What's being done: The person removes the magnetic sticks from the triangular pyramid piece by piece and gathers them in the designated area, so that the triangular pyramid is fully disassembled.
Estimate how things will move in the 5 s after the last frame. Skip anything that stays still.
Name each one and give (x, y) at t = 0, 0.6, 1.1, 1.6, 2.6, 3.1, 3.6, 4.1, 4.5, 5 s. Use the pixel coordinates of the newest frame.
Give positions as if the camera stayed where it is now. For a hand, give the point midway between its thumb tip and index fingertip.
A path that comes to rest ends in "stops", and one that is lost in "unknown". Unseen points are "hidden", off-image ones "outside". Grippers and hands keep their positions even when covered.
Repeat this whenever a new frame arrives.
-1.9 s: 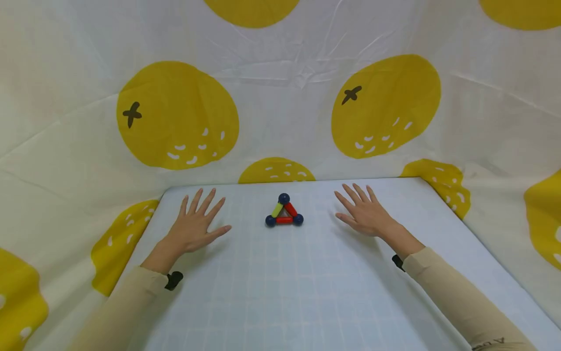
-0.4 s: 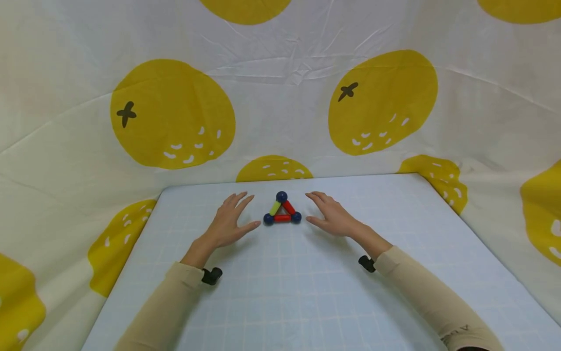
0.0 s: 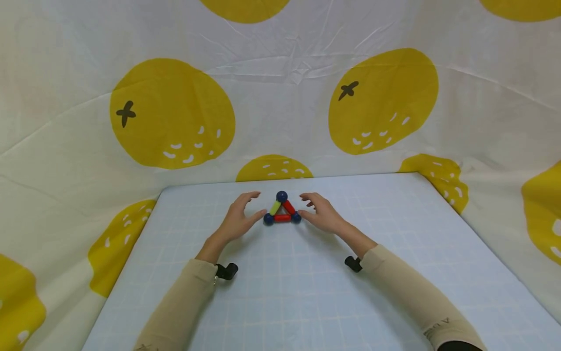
dark blue ball: (281, 196) (281, 196) (282, 196) (281, 196) (259, 197) (253, 205) (250, 211) (249, 220) stops
dark blue ball: (268, 219) (268, 219) (268, 219) (268, 219) (270, 225) (271, 228) (273, 230) stops
lime green magnetic stick: (274, 208) (274, 208) hidden hidden (264, 211) (262, 217) (262, 221) (261, 225) stops
light blue magnetic stick: hidden hidden hidden hidden (269, 201) (264, 205) (262, 209) (261, 214) stops
red magnetic stick: (289, 207) (288, 207) (290, 204) (290, 204) (302, 206) (305, 208) (306, 209) (308, 211) (309, 215) (309, 216)
left hand: (262, 202) (277, 196) (282, 196) (282, 196) (258, 196) (252, 204) (249, 211) (246, 222) stops
right hand: (299, 205) (288, 207) (284, 208) (284, 208) (298, 212) (301, 213) (303, 213) (306, 215) stops

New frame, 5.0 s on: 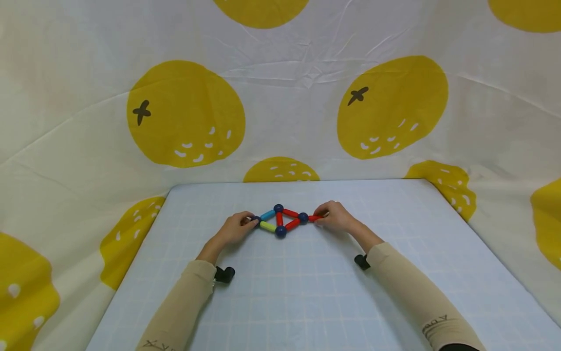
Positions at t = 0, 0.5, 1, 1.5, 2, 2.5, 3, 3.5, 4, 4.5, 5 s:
right hand: (314, 220) (285, 211) (267, 213) (263, 219) (264, 218) (264, 216) (272, 215) (269, 228) (266, 232) stops

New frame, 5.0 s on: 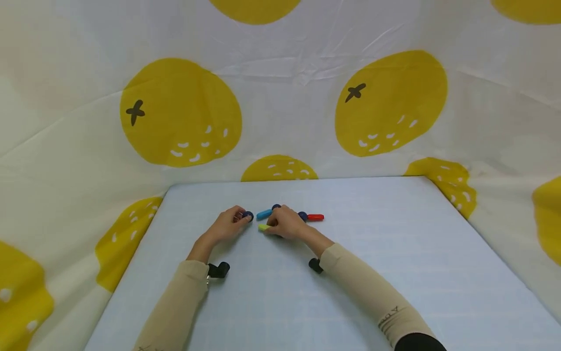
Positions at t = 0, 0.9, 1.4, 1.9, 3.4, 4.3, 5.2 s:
dark blue ball: (248, 216) (252, 199) stops
light blue magnetic stick: (264, 214) (264, 215) (265, 214) (265, 214) (260, 214) (222, 216) (222, 217)
left hand: (246, 216) (250, 199) (247, 203) (255, 215) (255, 218) (217, 220) (223, 220)
right hand: (263, 233) (263, 233) (273, 218) (276, 207) (275, 209) (275, 209) (285, 215)

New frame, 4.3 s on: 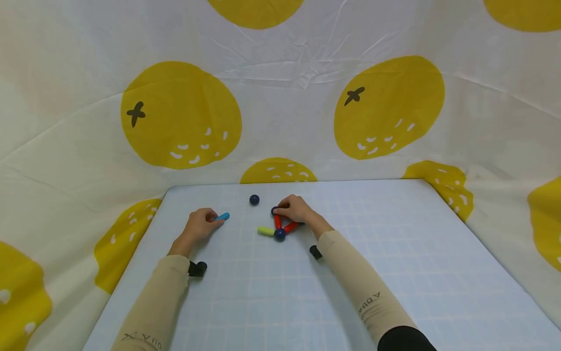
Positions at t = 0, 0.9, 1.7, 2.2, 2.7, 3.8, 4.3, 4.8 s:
lime green magnetic stick: (266, 231) (266, 231) (266, 230) (266, 231) (265, 230) (212, 232) stops
left hand: (217, 221) (223, 222) (262, 233) (264, 236) (263, 237) (208, 237) (206, 235) (203, 234)
right hand: (274, 211) (284, 217) (277, 236) (277, 236) (277, 236) (276, 235) (282, 233) (292, 231)

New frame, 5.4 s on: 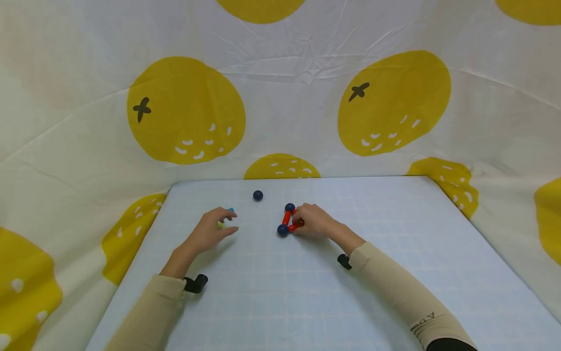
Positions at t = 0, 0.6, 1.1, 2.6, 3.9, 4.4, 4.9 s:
dark blue ball: (282, 230) (283, 230) (272, 225) (273, 225) (267, 204) stops
left hand: (234, 224) (285, 232) (274, 229) (273, 229) (266, 206) (266, 206) (260, 210)
right hand: (293, 231) (292, 232) (296, 232) (278, 221) (279, 221) (279, 219) (287, 207)

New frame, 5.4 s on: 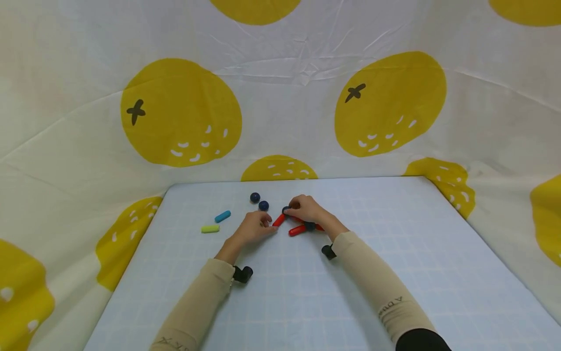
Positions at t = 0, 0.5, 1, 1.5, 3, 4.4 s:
red magnetic stick: (279, 220) (280, 220) (281, 223) (249, 218) hidden (240, 217)
left hand: (273, 227) (278, 227) (277, 229) (247, 225) (255, 220) (283, 223)
right hand: (285, 211) (285, 212) (285, 213) (285, 213) (295, 222) (293, 228)

